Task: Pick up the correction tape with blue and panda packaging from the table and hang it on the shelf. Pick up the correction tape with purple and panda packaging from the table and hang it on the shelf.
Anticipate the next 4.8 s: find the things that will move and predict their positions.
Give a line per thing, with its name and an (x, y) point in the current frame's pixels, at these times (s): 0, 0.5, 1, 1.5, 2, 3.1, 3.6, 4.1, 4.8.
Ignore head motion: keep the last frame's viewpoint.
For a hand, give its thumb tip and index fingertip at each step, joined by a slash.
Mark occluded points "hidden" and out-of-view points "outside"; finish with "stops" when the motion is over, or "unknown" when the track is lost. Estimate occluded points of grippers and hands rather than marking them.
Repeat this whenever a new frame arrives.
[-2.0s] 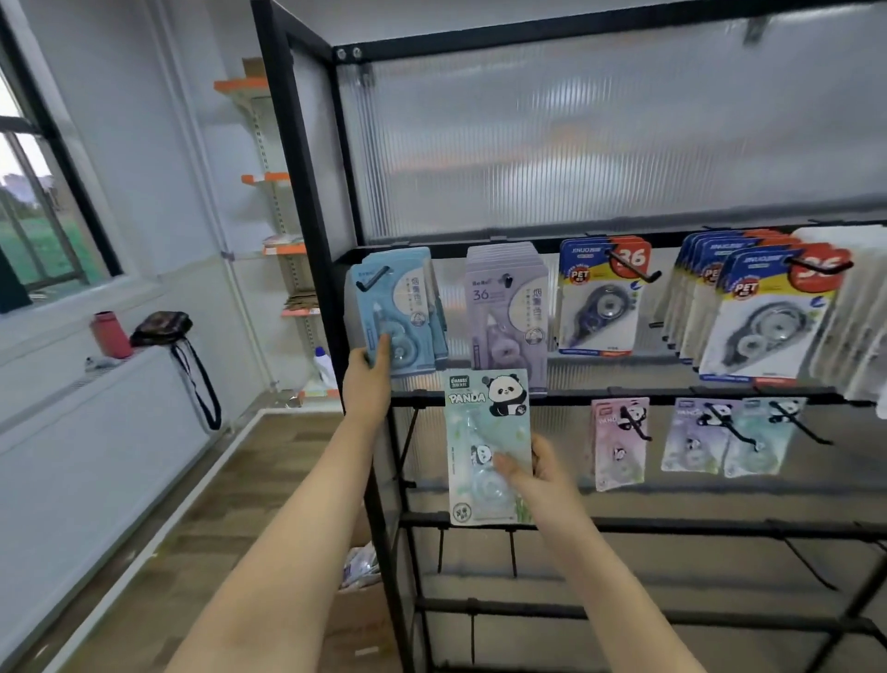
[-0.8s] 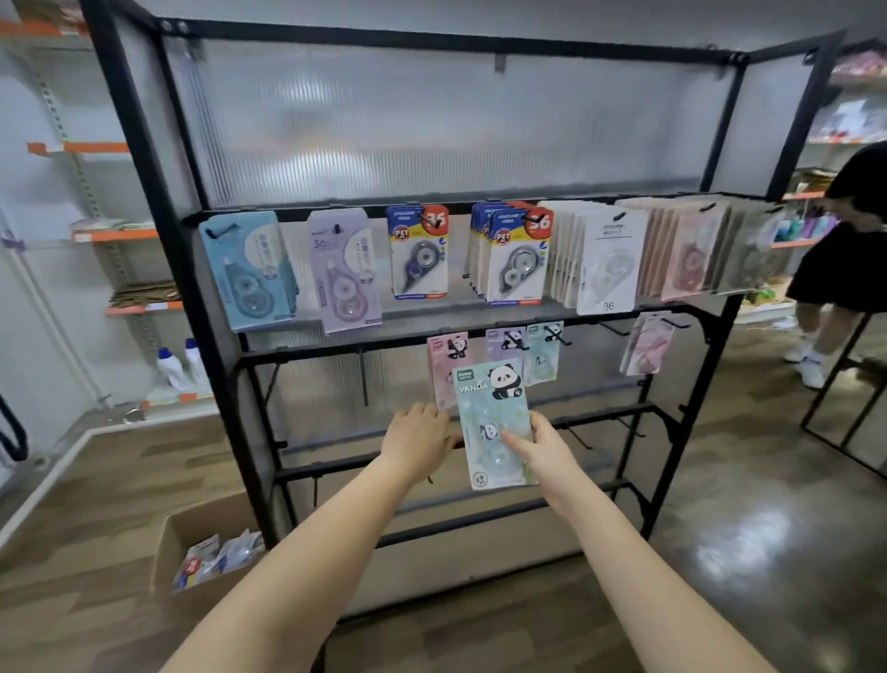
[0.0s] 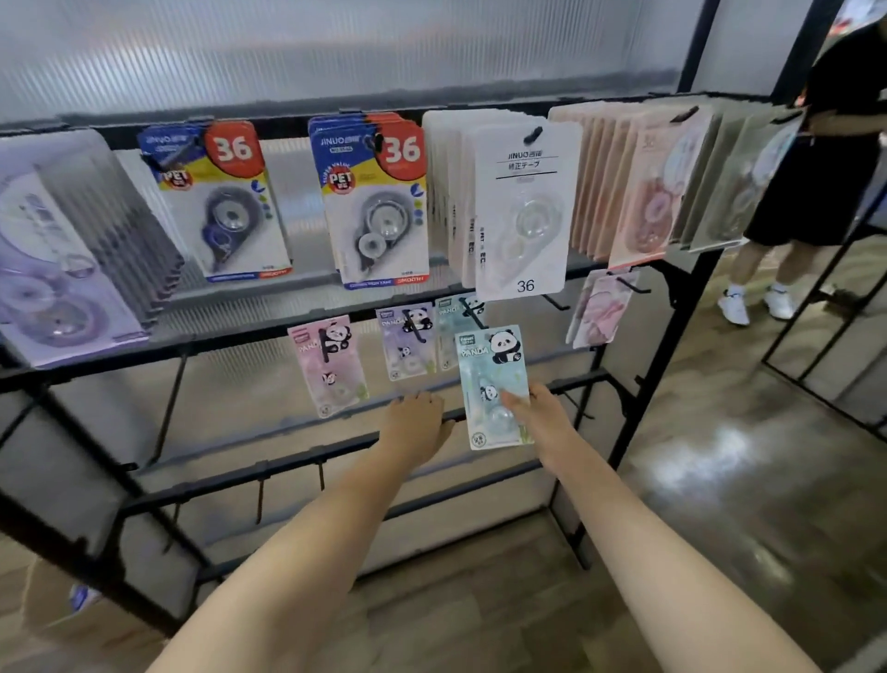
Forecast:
teal panda correction tape pack: (493, 387) (473, 351) (465, 333) stops
left hand: (450, 413)/(433, 403) (454, 389)/(442, 380) (432, 413)/(413, 411) (149, 617)/(123, 590) unknown
right hand: (498, 394)/(498, 390) (472, 351)/(475, 358) (487, 405)/(490, 405) (223, 554)/(197, 532) unknown

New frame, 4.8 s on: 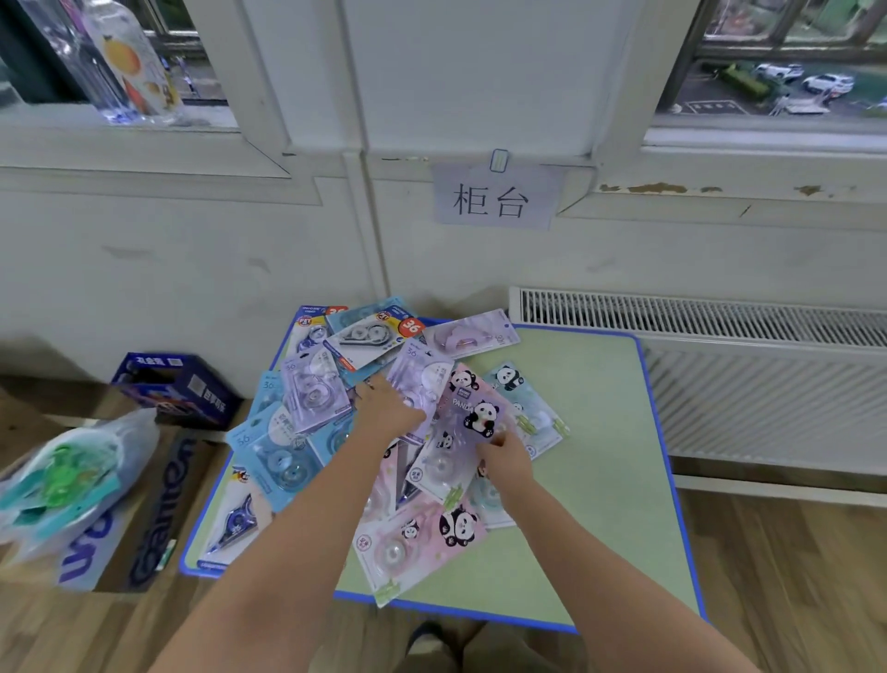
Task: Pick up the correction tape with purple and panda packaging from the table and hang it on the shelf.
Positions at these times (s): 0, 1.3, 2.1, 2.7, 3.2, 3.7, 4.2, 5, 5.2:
purple correction tape pack: (417, 382) (554, 413) hidden hidden hidden hidden hidden hidden hidden
purple panda correction tape pack: (460, 444) (629, 481) hidden hidden hidden hidden hidden hidden hidden
left hand: (422, 415)/(377, 380) (543, 447)/(538, 432) unknown
right hand: (484, 452)/(489, 449) (602, 511)/(626, 473) unknown

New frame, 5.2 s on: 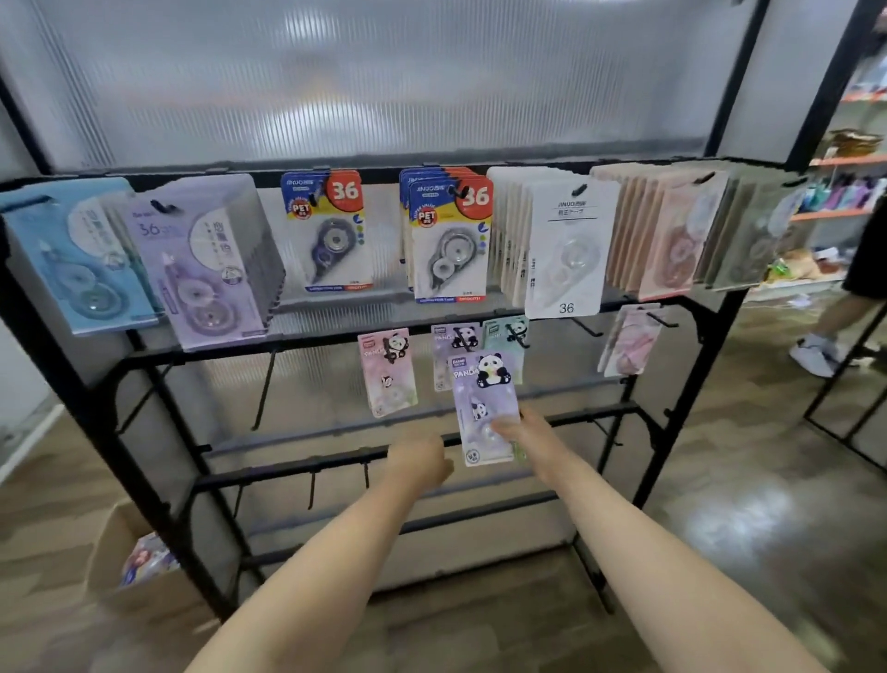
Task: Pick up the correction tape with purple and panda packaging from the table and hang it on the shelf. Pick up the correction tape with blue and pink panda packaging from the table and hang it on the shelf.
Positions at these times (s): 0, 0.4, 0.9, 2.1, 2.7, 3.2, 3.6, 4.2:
purple panda correction tape pack: (485, 405) (478, 387) (461, 358) hidden hidden hidden hidden hidden
right hand: (490, 428)/(486, 421) (484, 410)/(481, 401) (462, 388)/(464, 399) unknown

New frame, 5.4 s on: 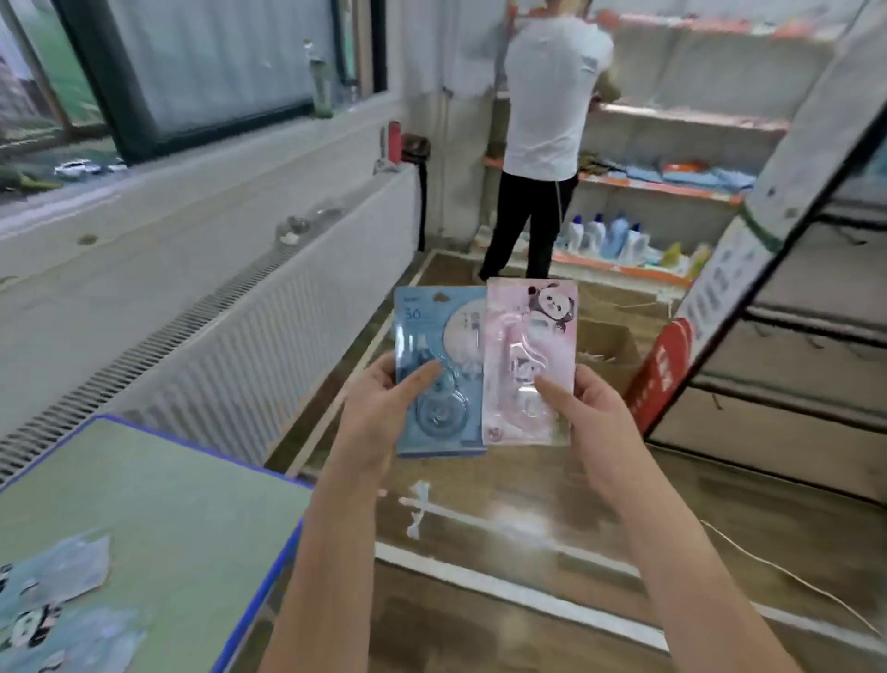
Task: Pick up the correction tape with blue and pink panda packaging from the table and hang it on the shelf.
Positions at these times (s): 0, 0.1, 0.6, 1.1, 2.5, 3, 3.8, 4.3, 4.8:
blue correction tape pack: (441, 369) (558, 355) outside outside outside outside stops
pink panda correction tape pack: (529, 361) (655, 357) outside outside outside outside outside outside outside
left hand: (439, 368)/(435, 357) (559, 355)/(552, 348) outside outside outside outside outside outside outside/(886, 312)
right hand: (530, 372)/(525, 361) (655, 370)/(647, 355) outside outside outside outside outside outside outside

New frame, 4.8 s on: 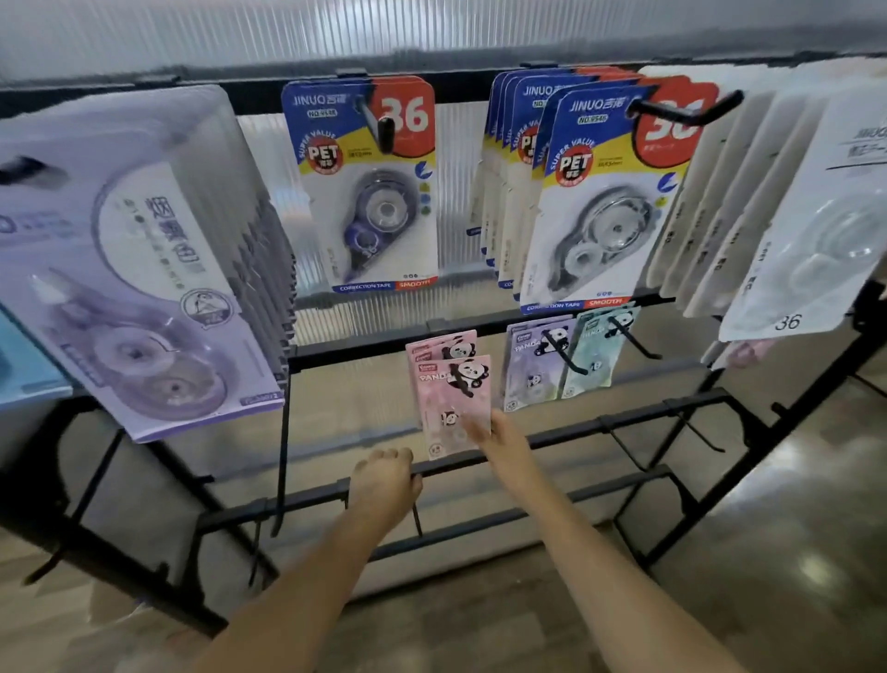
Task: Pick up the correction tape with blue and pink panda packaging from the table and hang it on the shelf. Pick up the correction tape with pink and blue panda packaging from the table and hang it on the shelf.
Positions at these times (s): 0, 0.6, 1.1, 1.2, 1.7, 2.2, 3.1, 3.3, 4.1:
left hand: (419, 465)/(408, 455) (434, 506)/(418, 481) outside outside unknown
right hand: (457, 419)/(459, 419) (484, 515)/(489, 497) outside/(212, 621) outside unknown

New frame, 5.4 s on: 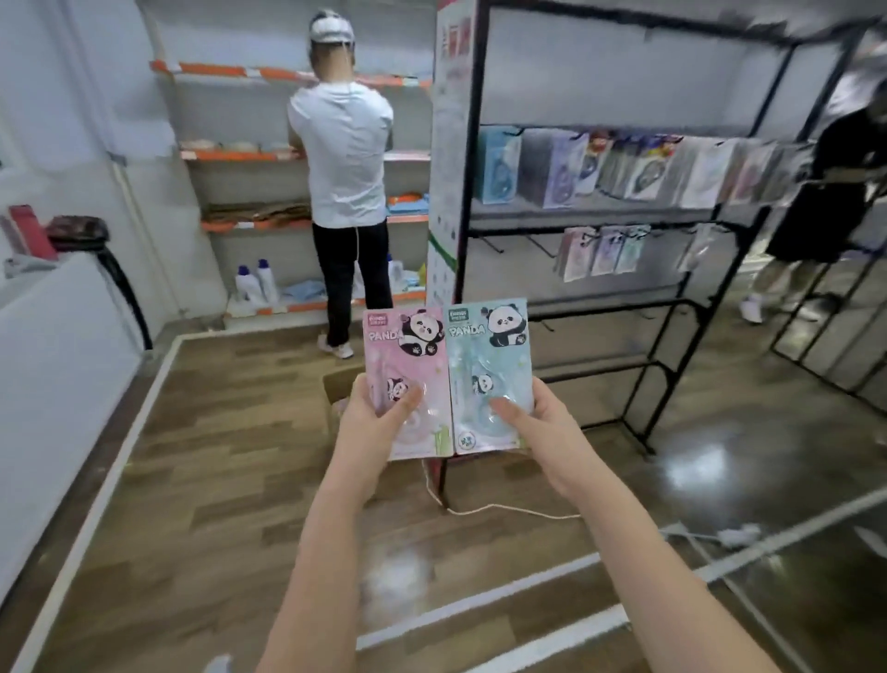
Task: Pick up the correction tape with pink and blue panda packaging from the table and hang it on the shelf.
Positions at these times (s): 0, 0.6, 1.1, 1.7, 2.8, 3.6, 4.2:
pink panda correction tape pack: (407, 383) (591, 288) (640, 269) (675, 266) (639, 255) (634, 264) (595, 261)
teal panda correction tape pack: (491, 375) (653, 295) (687, 270) (713, 262) (661, 247) (639, 244) (640, 244)
left hand: (423, 385)/(401, 374) (605, 289)/(588, 276) (649, 271)/(636, 260) (681, 265)/(671, 261) (644, 257)/(637, 252) (640, 265)/(629, 262) (604, 263)/(593, 258)
right hand: (491, 402)/(490, 375) (652, 313)/(646, 303) (686, 288)/(683, 282) (710, 272)/(705, 275) (654, 261)/(654, 259) (641, 264)/(639, 273) (616, 291)/(606, 287)

